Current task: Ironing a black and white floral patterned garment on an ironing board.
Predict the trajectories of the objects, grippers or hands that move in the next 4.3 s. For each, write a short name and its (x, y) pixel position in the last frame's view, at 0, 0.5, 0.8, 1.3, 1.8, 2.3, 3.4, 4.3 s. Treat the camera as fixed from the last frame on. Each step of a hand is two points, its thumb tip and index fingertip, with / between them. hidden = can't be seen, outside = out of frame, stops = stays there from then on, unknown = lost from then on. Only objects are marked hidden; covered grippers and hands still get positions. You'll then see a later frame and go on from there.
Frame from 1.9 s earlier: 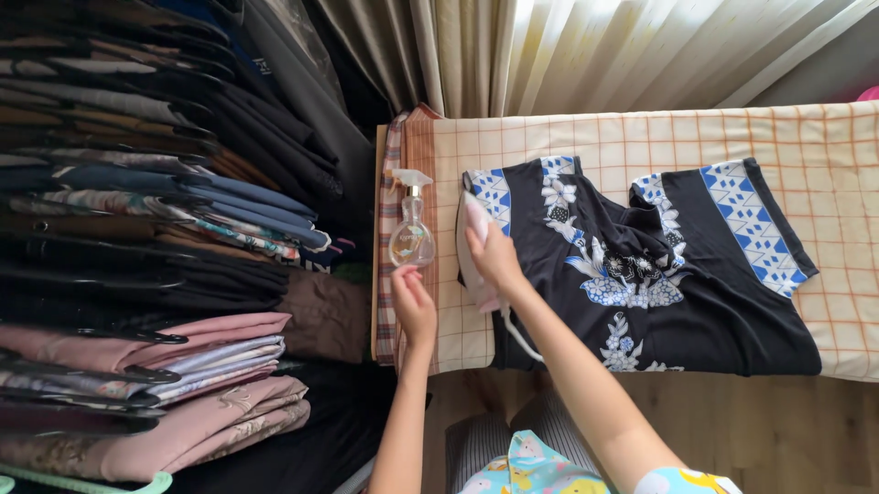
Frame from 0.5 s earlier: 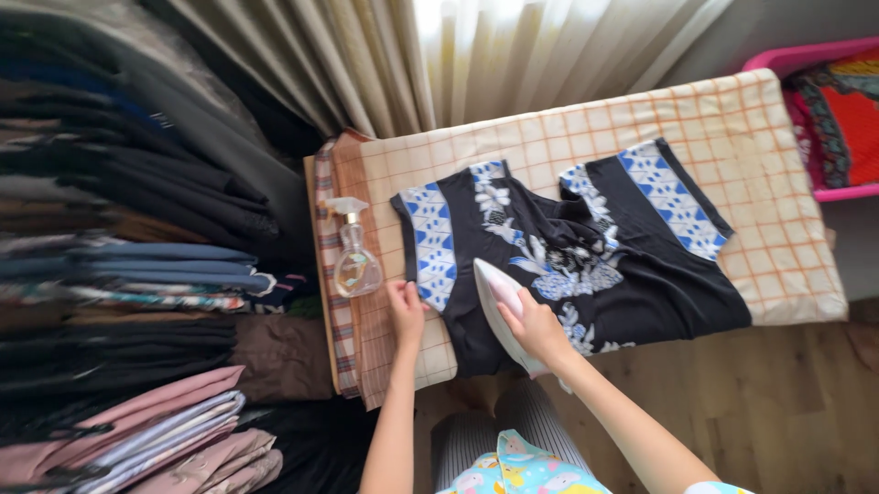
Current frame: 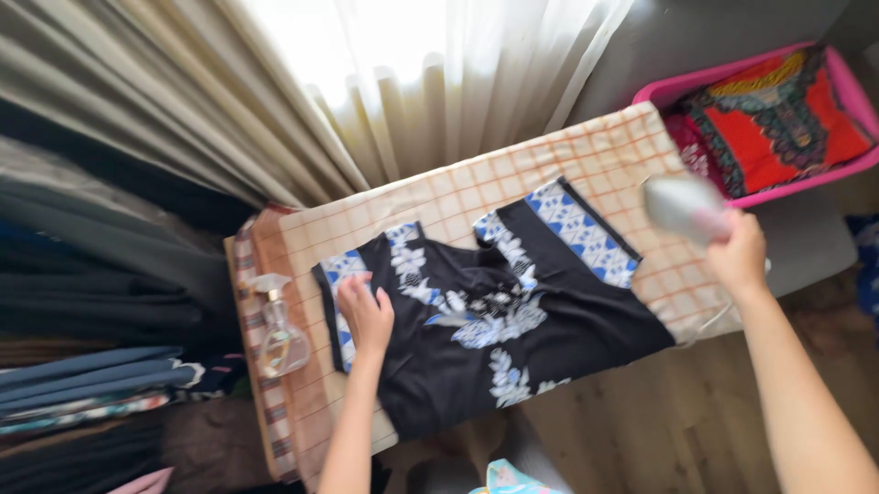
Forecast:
white and pink iron: (687, 210) (693, 140) (726, 123) (726, 123) (726, 123) (726, 123) (623, 186) (529, 199)
black floral garment with blue and white trim: (488, 316) (517, 311) (528, 300) (533, 293) (596, 426) (518, 280) (509, 282) (498, 282)
left hand: (380, 291)/(366, 275) (416, 242)/(399, 231) (406, 229)/(403, 223) (387, 246)/(382, 241) (394, 464)/(399, 442) (352, 204)/(349, 198) (351, 271)/(347, 268) (416, 296)/(385, 280)
right hand: (707, 237)/(708, 221) (686, 168)/(695, 151) (588, 197)/(582, 184) (630, 173)/(636, 170) outside/(874, 307) (640, 113)/(636, 125) (617, 190)/(628, 180) (517, 214)/(540, 202)

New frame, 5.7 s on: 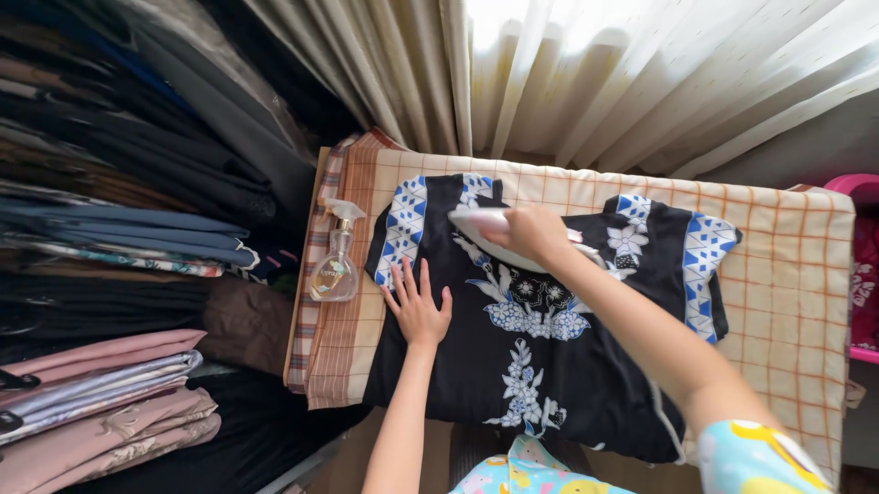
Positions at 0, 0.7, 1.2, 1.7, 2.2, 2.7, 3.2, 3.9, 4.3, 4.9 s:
white and pink iron: (508, 237) (560, 273) (585, 266) (646, 366) (700, 383) outside outside outside stops
black floral garment with blue and white trim: (536, 313) (536, 313) (536, 313) (536, 313) (536, 313) (536, 313) (536, 313) (538, 326) (536, 335) (538, 362)
left hand: (444, 288)/(420, 258) (443, 289)/(419, 258) (442, 290)/(419, 259) (440, 288)/(419, 257) (439, 287)/(418, 256) (437, 291)/(417, 261) (437, 291)/(417, 261) (397, 264)/(364, 267) (388, 316)/(363, 318) (346, 396)/(360, 394)
right hand: (484, 247)/(512, 235) (548, 287)/(572, 271) (562, 246)/(588, 251) (621, 352)/(644, 357) (679, 358)/(700, 366) (869, 332)/outside (857, 252)/(866, 250) (702, 315)/(709, 316) (710, 374)/(704, 385) (710, 466)/(698, 463)

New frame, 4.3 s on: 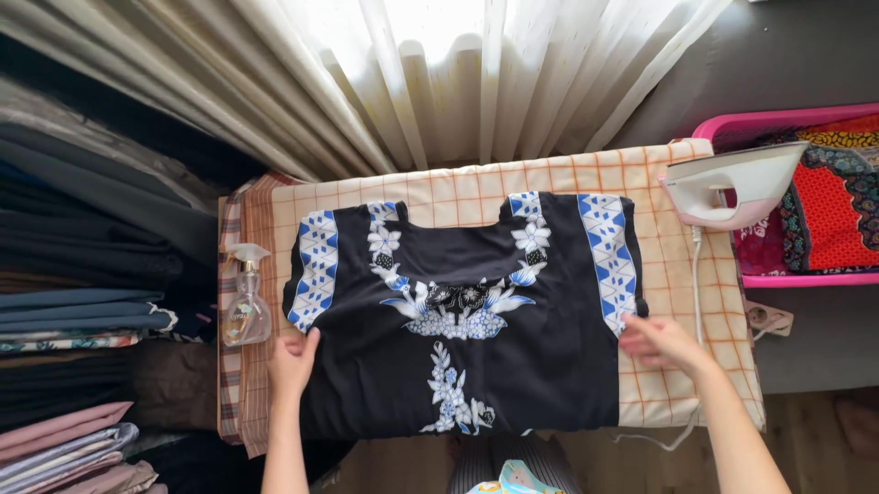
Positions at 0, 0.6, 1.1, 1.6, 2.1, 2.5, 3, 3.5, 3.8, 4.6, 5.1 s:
black floral garment with blue and white trim: (457, 318) (459, 345) (458, 335) (456, 348) (450, 250) (455, 253) (454, 266) (428, 170) (417, 78) (415, 139) (377, 11)
left hand: (316, 333)/(295, 341) (282, 419)/(299, 414) (345, 361)/(303, 344) (272, 336)/(288, 340) (309, 292)/(275, 288) (270, 301)/(271, 302) (248, 345)/(246, 340) (104, 51)/(136, 44) outside outside outside
right hand: (627, 318)/(630, 329) (642, 405)/(637, 405) (589, 338)/(623, 312) (657, 293)/(637, 302) (610, 260)/(644, 251) (653, 268)/(653, 274) (684, 309)/(681, 291) (742, 12)/(742, 10) outside outside/(839, 9) outside

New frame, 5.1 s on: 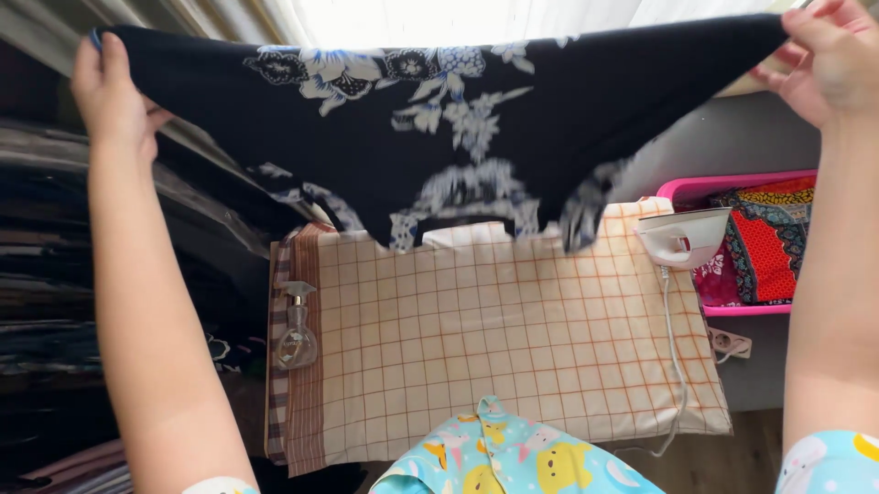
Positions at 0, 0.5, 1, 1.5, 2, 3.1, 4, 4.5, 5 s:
black floral garment with blue and white trim: (446, 130) (465, 188) (475, 325) (475, 353) (481, 348) (483, 331) (479, 342) (480, 333) (477, 332)
left hand: (110, 35)/(128, 40) (180, 198)/(181, 188) (323, 421)/(321, 412) (296, 466)/(302, 462) (338, 433)/(322, 433) (362, 278)/(360, 253) (513, 264)/(501, 261) (521, 257)/(514, 254) (519, 243)/(510, 237)
right hand: (779, 28)/(796, 29) (771, 235)/(775, 231) (653, 404)/(653, 392) (694, 431)/(688, 429) (651, 404)/(663, 407) (619, 248)/(622, 240) (600, 271)/(614, 264) (600, 248)/(605, 250) (617, 247)/(628, 248)

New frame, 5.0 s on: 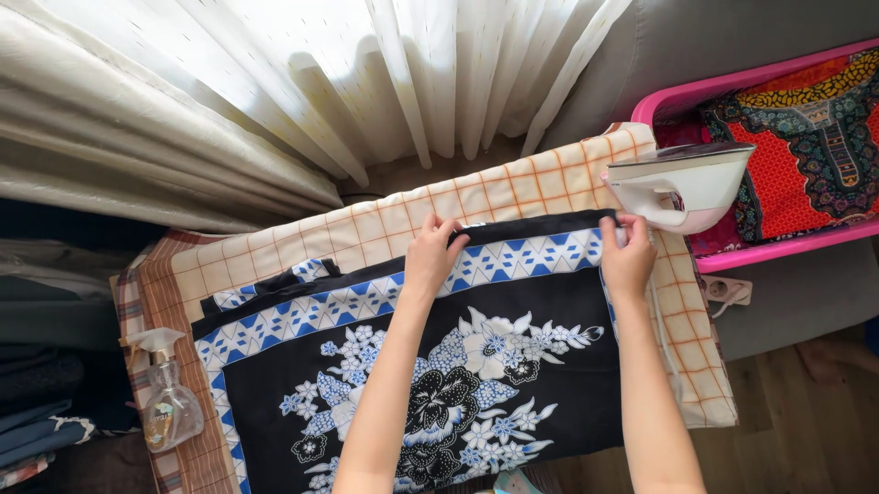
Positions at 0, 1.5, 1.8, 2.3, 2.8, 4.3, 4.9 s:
black floral garment with blue and white trim: (426, 364) (418, 371) (415, 370) (423, 369) (428, 364) (432, 347) (441, 374)
left hand: (469, 237)/(456, 227) (337, 292)/(333, 278) (342, 285)/(337, 271) (257, 307)/(252, 299) (210, 329)/(203, 322) (276, 487)/outside outside
right hand: (603, 221)/(617, 220) (466, 242)/(457, 237) (459, 244)/(447, 233) (480, 250)/(482, 238) (360, 299)/(369, 273) (632, 383)/(647, 380) (667, 419)/(669, 415)

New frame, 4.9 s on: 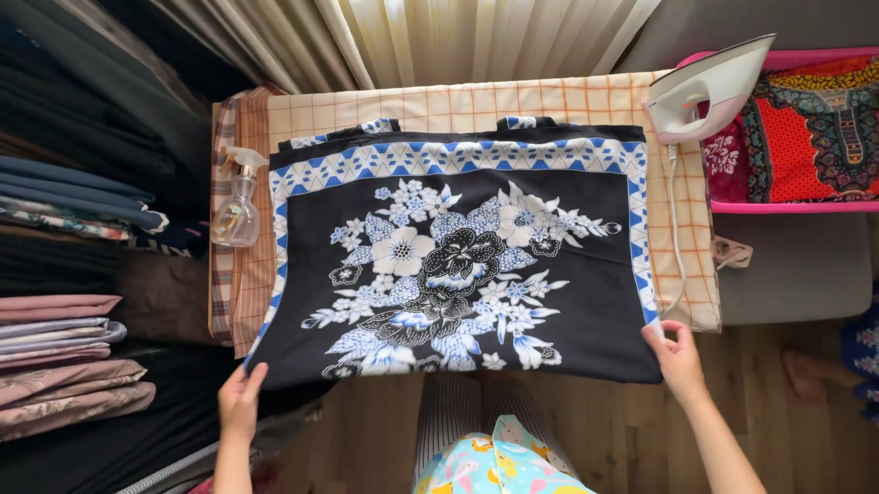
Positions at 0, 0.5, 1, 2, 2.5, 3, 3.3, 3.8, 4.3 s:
white and pink iron: (705, 95) (705, 95) (705, 95) (600, 189) (613, 155) (565, 159) (556, 193) (458, 175) (365, 193)
black floral garment with blue and white trim: (456, 254) (453, 250) (462, 231) stops
left hand: (264, 369)/(268, 362) (235, 366)/(236, 364) (279, 357)/(263, 343) (338, 280)/(312, 254) (338, 282)/(312, 255) (339, 282)/(313, 256) (337, 282)/(311, 255) (333, 281)/(306, 254) (296, 266)/(265, 266)
right hand: (650, 333)/(653, 333) (685, 341)/(682, 339) (684, 257)/(707, 251) (583, 182)/(619, 186) (597, 143)/(633, 147) (551, 160)/(589, 152) (546, 196)/(570, 183) (454, 174)/(483, 161) (356, 206)/(388, 187)

